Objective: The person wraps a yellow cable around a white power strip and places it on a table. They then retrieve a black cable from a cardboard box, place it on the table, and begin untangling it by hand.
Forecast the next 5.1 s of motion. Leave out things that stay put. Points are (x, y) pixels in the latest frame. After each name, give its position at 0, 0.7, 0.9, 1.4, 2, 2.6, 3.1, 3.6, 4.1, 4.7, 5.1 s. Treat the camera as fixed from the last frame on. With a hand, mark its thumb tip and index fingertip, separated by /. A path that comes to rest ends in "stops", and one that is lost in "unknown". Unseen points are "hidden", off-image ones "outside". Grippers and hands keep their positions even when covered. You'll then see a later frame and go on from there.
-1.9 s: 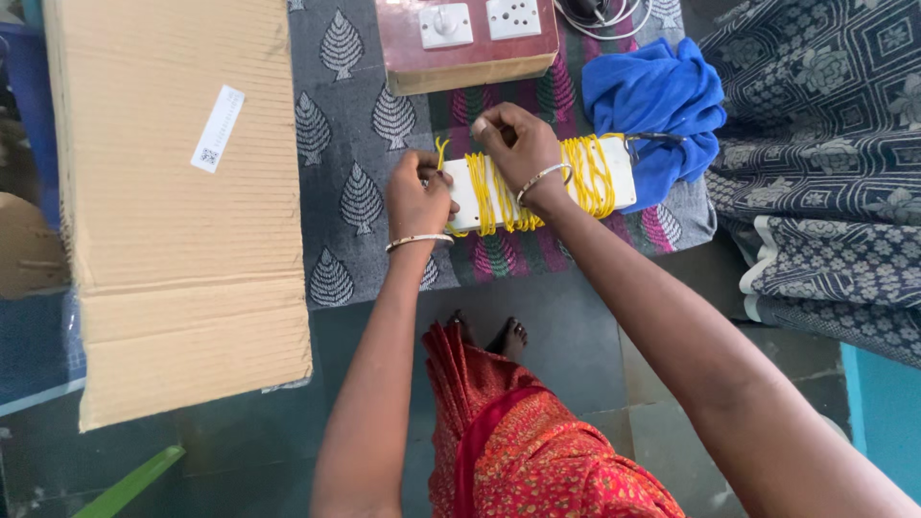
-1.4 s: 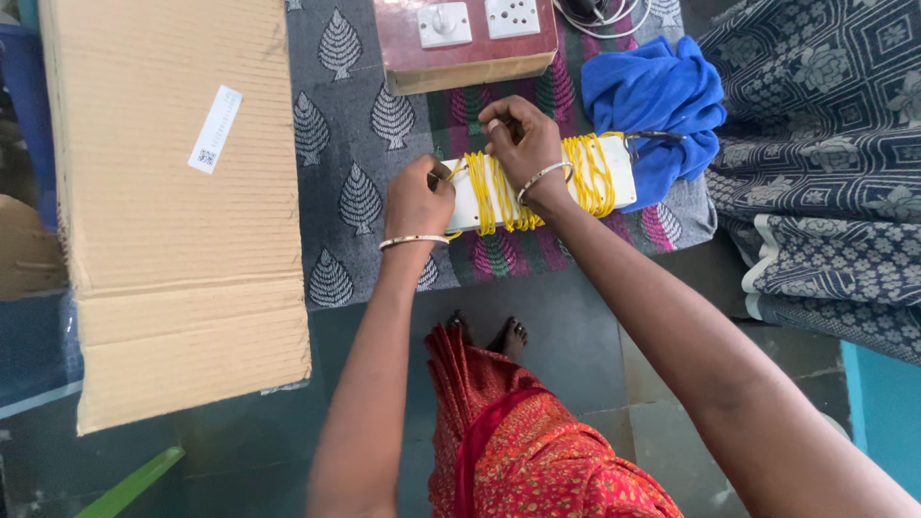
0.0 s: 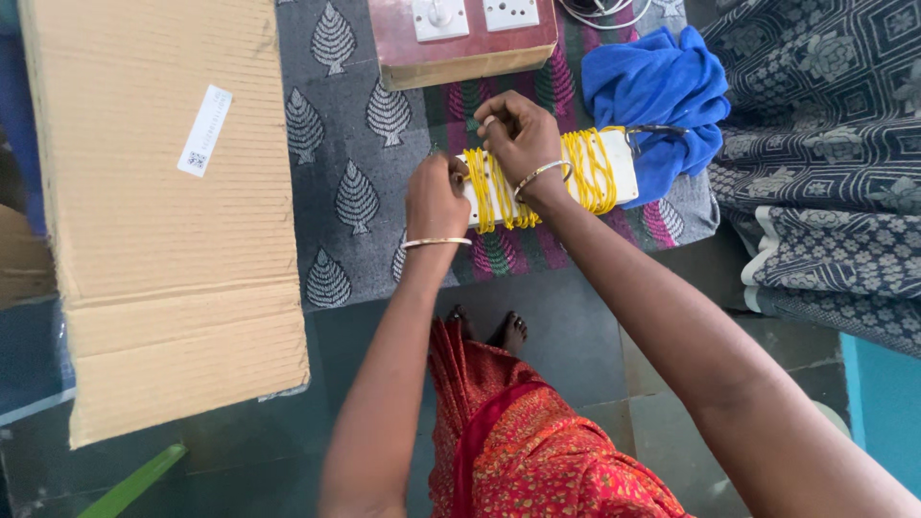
white power strip wrapped in yellow cable: (541, 178) (538, 179) (537, 177) (540, 182) (543, 178) (545, 179) (545, 194) (538, 209) (531, 208) (518, 209) (518, 210)
left hand: (456, 179)/(457, 173) (485, 181)/(457, 165) (483, 175)/(455, 162) (479, 177)/(459, 165) (478, 176)/(461, 166) (477, 170)/(463, 163) (482, 174)/(463, 154) (491, 177)/(482, 169) (488, 203)/(486, 194) (475, 201)/(481, 185) (471, 203)/(480, 185)
right hand: (489, 120)/(483, 117) (493, 147)/(488, 137) (497, 174)/(489, 162) (494, 192)/(486, 153) (486, 176)/(493, 162) (486, 178)/(497, 169) (502, 210)/(508, 198) (534, 186)/(532, 191) (508, 187)/(519, 202) (502, 145)/(480, 123) (480, 180)/(462, 166)

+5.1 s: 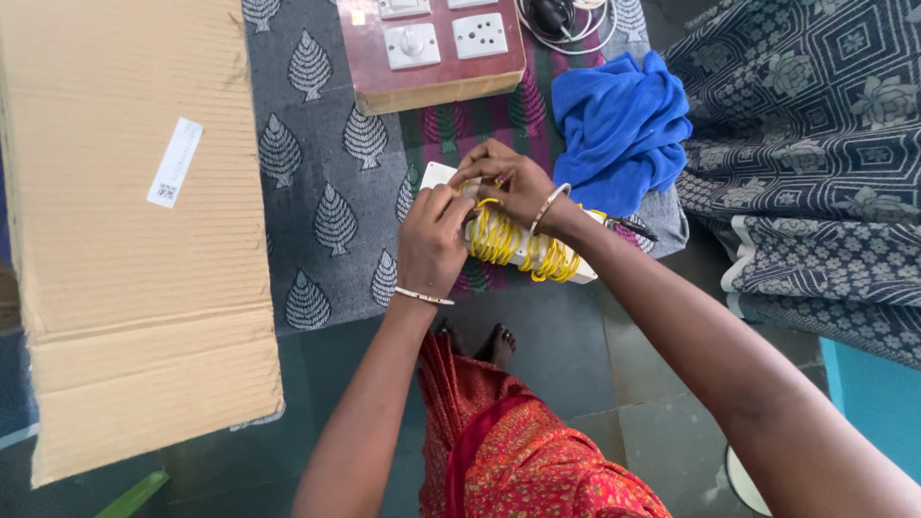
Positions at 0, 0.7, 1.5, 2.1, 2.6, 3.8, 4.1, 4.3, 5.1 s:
white power strip wrapped in yellow cable: (508, 223) (516, 223) (510, 224) (510, 225) (513, 226) (512, 198) (510, 197) (507, 196) (514, 192)
left hand: (462, 218)/(469, 200) (443, 182)/(438, 178) (437, 180)/(430, 178) (440, 181)/(433, 172) (461, 196)/(451, 186) (456, 161)/(439, 159) (455, 149)/(446, 151) (465, 160)/(452, 150) (453, 167)/(449, 165)
right hand: (469, 194)/(452, 182) (465, 199)/(463, 188) (478, 170)/(469, 167) (482, 171)/(475, 166) (488, 172)/(481, 168) (471, 149)/(472, 140) (475, 151)/(477, 144) (481, 158)/(476, 143) (471, 147)/(477, 144)

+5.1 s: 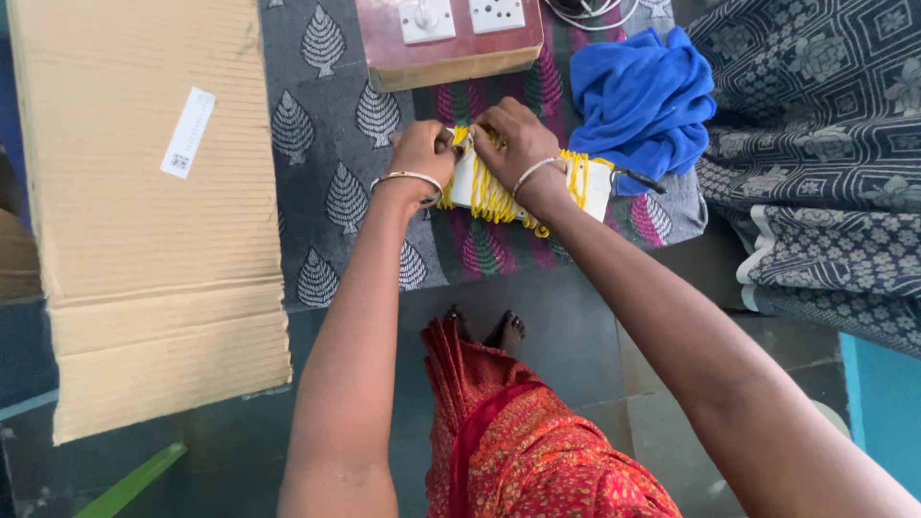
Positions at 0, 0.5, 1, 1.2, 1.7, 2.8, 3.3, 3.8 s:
left hand: (457, 152)/(453, 151) (446, 156)/(451, 147) (457, 152)/(446, 147) (452, 154)/(444, 146) (460, 152)/(449, 152) (450, 167)/(443, 146) (457, 173)/(447, 158) (456, 175)/(449, 156)
right hand: (474, 131)/(480, 128) (480, 165)/(478, 137) (470, 160)/(475, 143) (468, 158)/(473, 142) (468, 161)/(471, 130) (467, 156)/(475, 147) (478, 154)/(490, 151) (477, 156)/(486, 154)

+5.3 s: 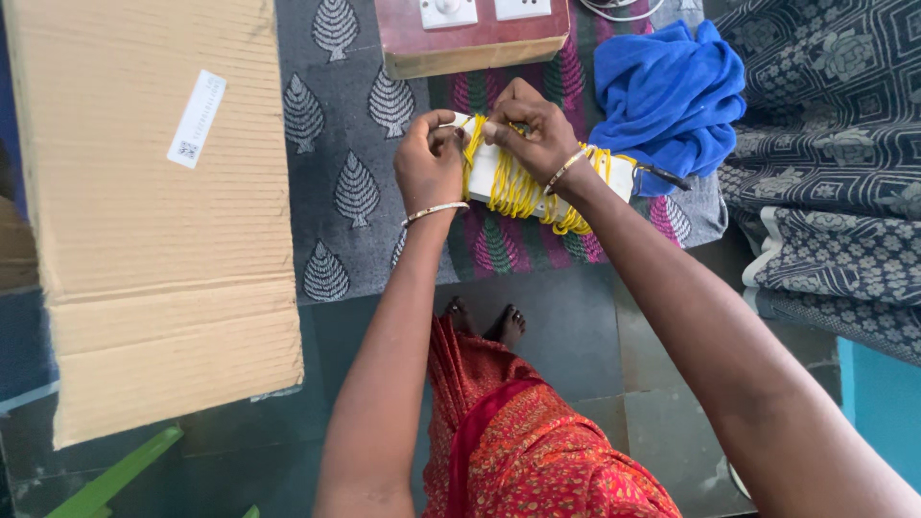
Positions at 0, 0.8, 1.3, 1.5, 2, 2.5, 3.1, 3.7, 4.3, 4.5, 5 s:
left hand: (456, 135)/(451, 121) (457, 127)/(453, 131) (453, 127)/(459, 127) (440, 125)/(443, 116) (461, 131)/(467, 127) (479, 133)/(468, 127) (469, 123)/(464, 127) (456, 121)/(454, 120) (478, 124)/(466, 132) (457, 133)/(457, 133) (462, 184)/(460, 131)
right hand: (485, 135)/(496, 138) (482, 126)/(493, 133) (482, 122)/(493, 124) (478, 121)/(489, 124) (474, 126)/(490, 127) (478, 120)/(494, 126) (491, 142)/(497, 129) (511, 131)/(519, 117) (510, 128)/(504, 116) (515, 121)/(512, 113) (504, 151)/(491, 132)

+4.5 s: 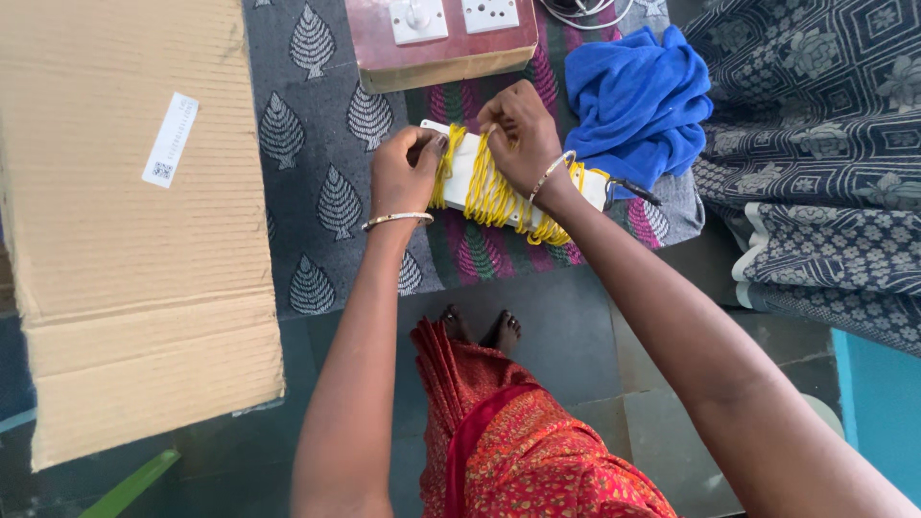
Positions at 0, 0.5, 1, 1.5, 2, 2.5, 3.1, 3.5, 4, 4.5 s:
left hand: (440, 142)/(440, 142) (446, 192)/(442, 140) (442, 152)/(434, 147) (443, 142)/(429, 131) (441, 135)/(423, 128) (437, 133)/(407, 123) (444, 140)/(434, 134) (446, 139)/(444, 136) (454, 152)/(450, 137) (458, 148)/(452, 145)
right hand: (496, 128)/(491, 120) (486, 157)/(471, 140) (478, 140)/(471, 133) (472, 139)/(473, 126) (471, 141)/(468, 129) (474, 138)/(472, 126) (471, 135)/(470, 125) (473, 135)/(470, 127) (486, 116)/(481, 114) (491, 136)/(477, 123)

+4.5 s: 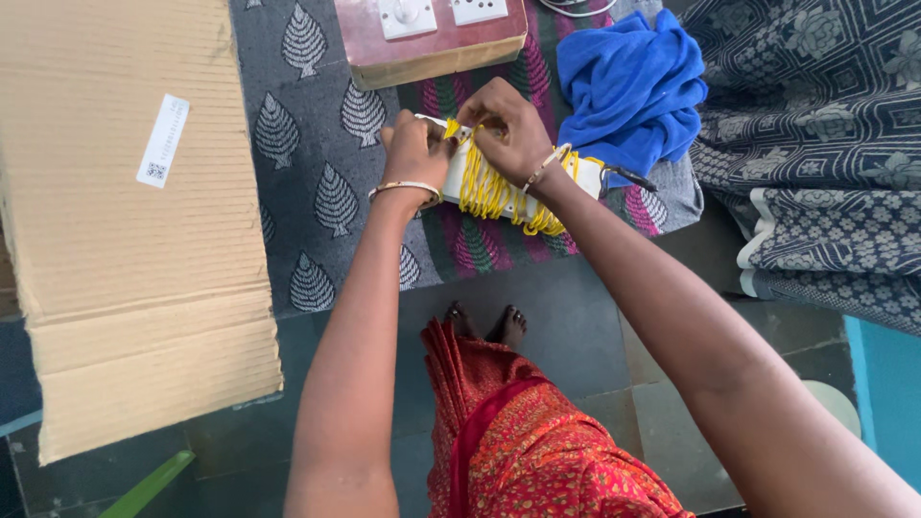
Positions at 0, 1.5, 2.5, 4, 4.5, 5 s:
white power strip wrapped in yellow cable: (507, 174) (510, 175) (513, 181) (514, 182) (523, 187) (511, 205)
left hand: (453, 144)/(447, 142) (436, 148)/(444, 139) (435, 149)/(438, 127) (474, 153)/(464, 133) (466, 133)/(455, 126) (450, 131)/(437, 116)
right hand: (484, 132)/(470, 120) (465, 165)/(470, 144) (460, 157)/(475, 143) (462, 144)/(479, 136) (518, 224)/(527, 134) (489, 217)/(488, 143)

